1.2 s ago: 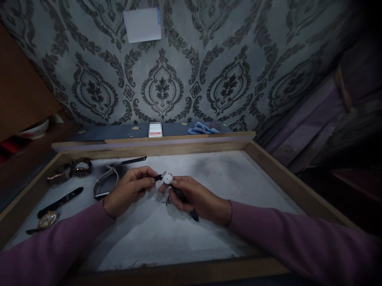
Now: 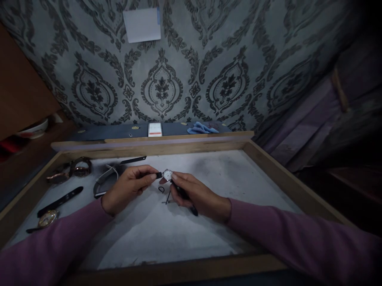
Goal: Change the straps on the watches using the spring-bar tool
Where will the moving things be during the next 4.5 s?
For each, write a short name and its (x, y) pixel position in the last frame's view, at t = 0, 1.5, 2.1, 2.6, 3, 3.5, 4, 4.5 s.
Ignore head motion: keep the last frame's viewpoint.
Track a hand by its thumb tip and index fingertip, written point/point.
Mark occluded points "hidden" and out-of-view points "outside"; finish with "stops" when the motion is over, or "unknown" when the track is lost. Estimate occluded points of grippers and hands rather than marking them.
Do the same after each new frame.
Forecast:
white-dial watch with black strap: (167, 175) (167, 186) (167, 186) (166, 188) (166, 189) (167, 188) (167, 187) (164, 188)
left hand: (160, 176)/(160, 178) (160, 182)/(158, 187) (159, 184)/(159, 185) (159, 188)/(157, 191) (159, 188)/(156, 191) (160, 189)/(166, 187) (159, 187)/(162, 192) (158, 190)/(157, 190)
right hand: (169, 173)/(162, 184) (167, 186)/(168, 192) (168, 186)/(167, 192) (167, 190)/(165, 196) (167, 192)/(165, 197) (167, 194)/(161, 194) (166, 191)/(163, 196) (171, 192)/(176, 198)

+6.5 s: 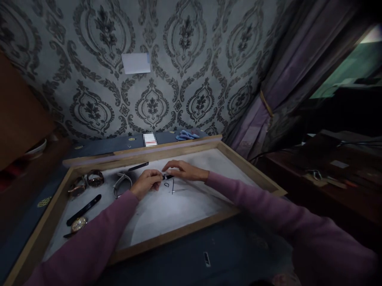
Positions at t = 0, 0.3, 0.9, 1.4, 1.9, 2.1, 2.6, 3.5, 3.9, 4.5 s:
white-dial watch with black strap: (165, 176) (165, 175) (170, 167) (174, 167) (171, 171) (171, 171) (171, 173) (172, 170) (170, 170) (167, 173)
left hand: (165, 178)/(161, 180) (165, 177)/(163, 179) (154, 154)/(158, 163) (170, 170)/(167, 170) (169, 166)/(164, 172) (169, 168)/(164, 173) (169, 168)/(164, 174) (172, 172)/(168, 171) (169, 168)/(167, 170) (167, 176)/(165, 173)

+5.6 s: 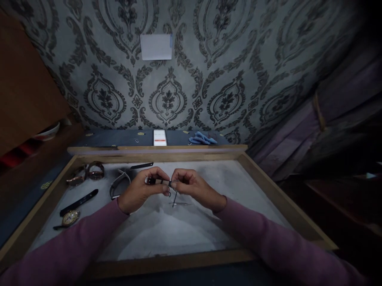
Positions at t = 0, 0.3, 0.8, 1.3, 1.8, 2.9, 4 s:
left hand: (171, 187)/(169, 181) (171, 185)/(167, 185) (167, 183)/(164, 185) (168, 185)/(165, 185) (170, 184)/(166, 184) (169, 176)/(168, 172) (172, 181)/(169, 180)
right hand: (170, 184)/(176, 188) (168, 188)/(174, 190) (166, 187)/(170, 187) (167, 186)/(171, 187) (168, 185)/(173, 186) (174, 177)/(178, 179) (171, 180)/(174, 182)

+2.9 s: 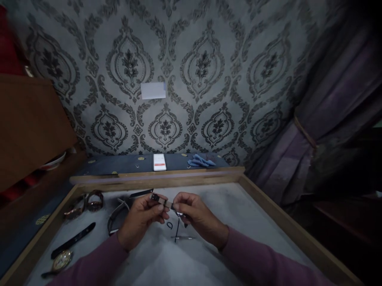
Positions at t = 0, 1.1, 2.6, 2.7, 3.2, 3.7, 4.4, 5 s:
white-dial watch with black strap: (178, 212) (174, 213) (171, 217) stops
left hand: (167, 205)/(166, 199) (170, 210)/(167, 209) (172, 215)/(166, 218) (172, 214)/(166, 217) (172, 215)/(166, 218) (171, 213)/(165, 217) (166, 221)/(165, 221) (168, 219)/(166, 221)
right hand: (172, 205)/(176, 208) (169, 209)/(172, 211) (167, 214)/(172, 217) (167, 213)/(171, 216) (167, 215)/(171, 215) (167, 211)/(169, 212) (167, 217)/(170, 216) (167, 218)/(170, 216)

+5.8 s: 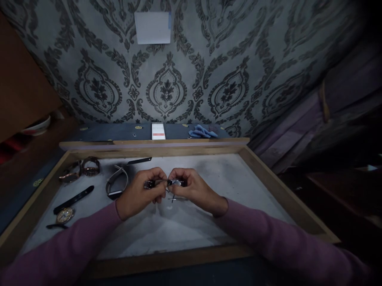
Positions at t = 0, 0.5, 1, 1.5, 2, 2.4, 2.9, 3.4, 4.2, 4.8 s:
white-dial watch with black strap: (175, 183) (172, 185) (172, 181) (173, 181) (168, 175) (164, 172) (168, 181) (167, 185) (167, 190) (164, 191)
left hand: (169, 185)/(166, 186) (165, 186)/(165, 191) (167, 179)/(164, 182) (167, 175)/(170, 175) (166, 170)/(161, 174) (161, 163)/(157, 171) (166, 170)/(161, 178) (166, 173)/(159, 186) (170, 181)/(160, 190) (170, 182)/(159, 191)
right hand: (166, 190)/(171, 186) (168, 182)/(172, 185) (169, 178)/(170, 181) (173, 177)/(172, 176) (174, 173)/(171, 172) (194, 160)/(181, 155) (186, 161)/(185, 171) (182, 171)/(185, 179) (178, 176)/(171, 175) (173, 180)/(178, 178)

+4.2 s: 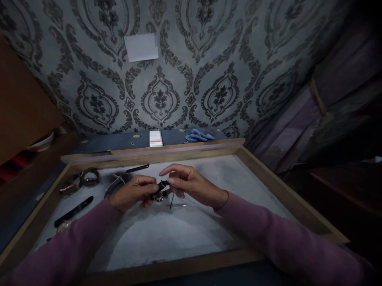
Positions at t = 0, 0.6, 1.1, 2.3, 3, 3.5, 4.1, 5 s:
white-dial watch with black strap: (160, 195) (157, 197) (155, 194) (155, 200) (154, 201) (157, 195) (153, 196) (153, 200)
left hand: (162, 186)/(154, 197) (163, 187)/(154, 198) (161, 185)/(151, 194) (165, 190)/(159, 190) (165, 187)/(158, 191) (163, 187)/(160, 187) stops
right hand: (168, 181)/(163, 181) (163, 185)/(170, 183) (164, 182)/(166, 183) (159, 183)/(161, 184) (159, 181)/(161, 183) (163, 176)/(165, 178) (159, 188)/(163, 185) (159, 182)/(164, 188)

